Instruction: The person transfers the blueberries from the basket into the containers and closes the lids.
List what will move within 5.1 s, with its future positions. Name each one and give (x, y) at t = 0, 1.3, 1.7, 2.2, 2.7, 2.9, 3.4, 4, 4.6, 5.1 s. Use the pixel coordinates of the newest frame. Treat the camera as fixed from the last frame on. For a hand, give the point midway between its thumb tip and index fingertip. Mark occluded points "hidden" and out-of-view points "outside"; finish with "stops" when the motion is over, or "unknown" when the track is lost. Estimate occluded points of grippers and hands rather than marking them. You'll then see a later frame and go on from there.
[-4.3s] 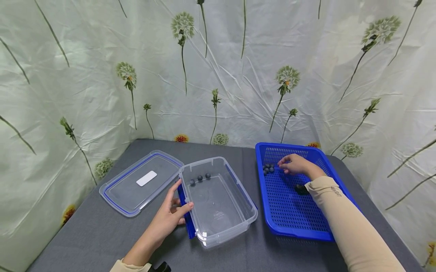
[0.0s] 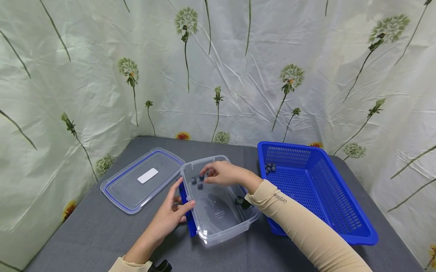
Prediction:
right hand: (200, 179) (241, 156) (252, 154) (263, 153) (273, 158) (274, 160) (273, 166) (272, 167) (273, 169) (276, 170)

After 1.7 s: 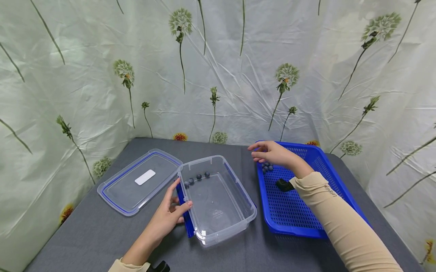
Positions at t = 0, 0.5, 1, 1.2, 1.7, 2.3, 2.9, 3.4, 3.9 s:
right hand: (249, 153) (260, 152) (269, 157) (271, 159) (270, 165) (269, 166) (270, 168) (272, 169) (274, 169)

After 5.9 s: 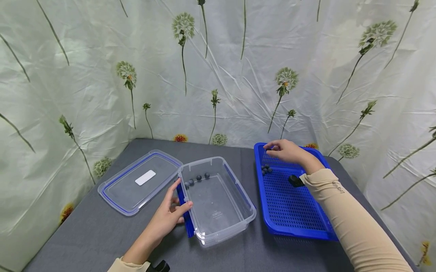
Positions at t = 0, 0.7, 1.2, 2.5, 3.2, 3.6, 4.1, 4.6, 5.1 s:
dark blueberry: (268, 150) (256, 150) (246, 151) (214, 165) (202, 176) (199, 179) (196, 191) stops
right hand: (264, 151) (253, 151) (241, 154) (208, 171) (197, 181) (194, 184) (197, 181) (205, 176) (214, 169)

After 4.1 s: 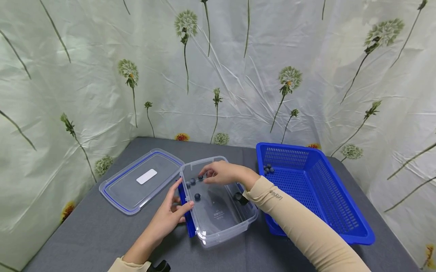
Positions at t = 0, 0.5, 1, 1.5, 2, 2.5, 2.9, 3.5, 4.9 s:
right hand: (199, 180) (206, 175) (216, 168) (230, 161) (246, 156) (260, 156) (268, 160) (271, 167) (269, 171)

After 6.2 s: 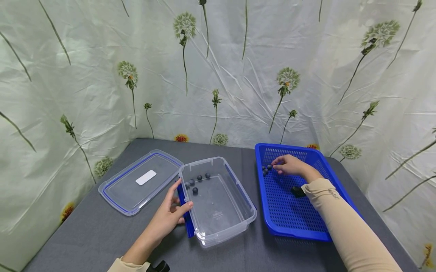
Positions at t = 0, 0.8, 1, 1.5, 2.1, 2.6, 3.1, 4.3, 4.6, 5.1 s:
dark blueberry: (274, 165) (272, 160) (272, 159) (270, 156) (263, 154) (256, 154) (250, 154) (226, 160) (221, 163) (211, 172)
right hand: (273, 167) (271, 163) (271, 162) (268, 160) (260, 156) (253, 155) (247, 155) (223, 161) (217, 165) (207, 174)

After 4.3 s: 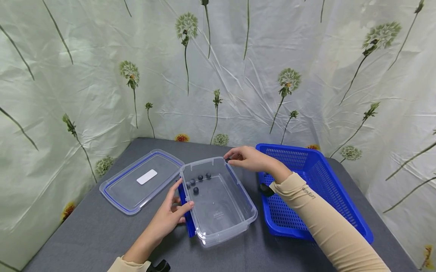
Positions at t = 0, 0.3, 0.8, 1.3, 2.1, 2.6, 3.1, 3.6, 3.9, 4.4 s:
dark blueberry: (228, 160) (223, 163) (212, 172) (206, 179) (197, 185) stops
right hand: (224, 161) (218, 165) (208, 174) (202, 182) (201, 183) (206, 176) (217, 167) (230, 161) (236, 161) (245, 158)

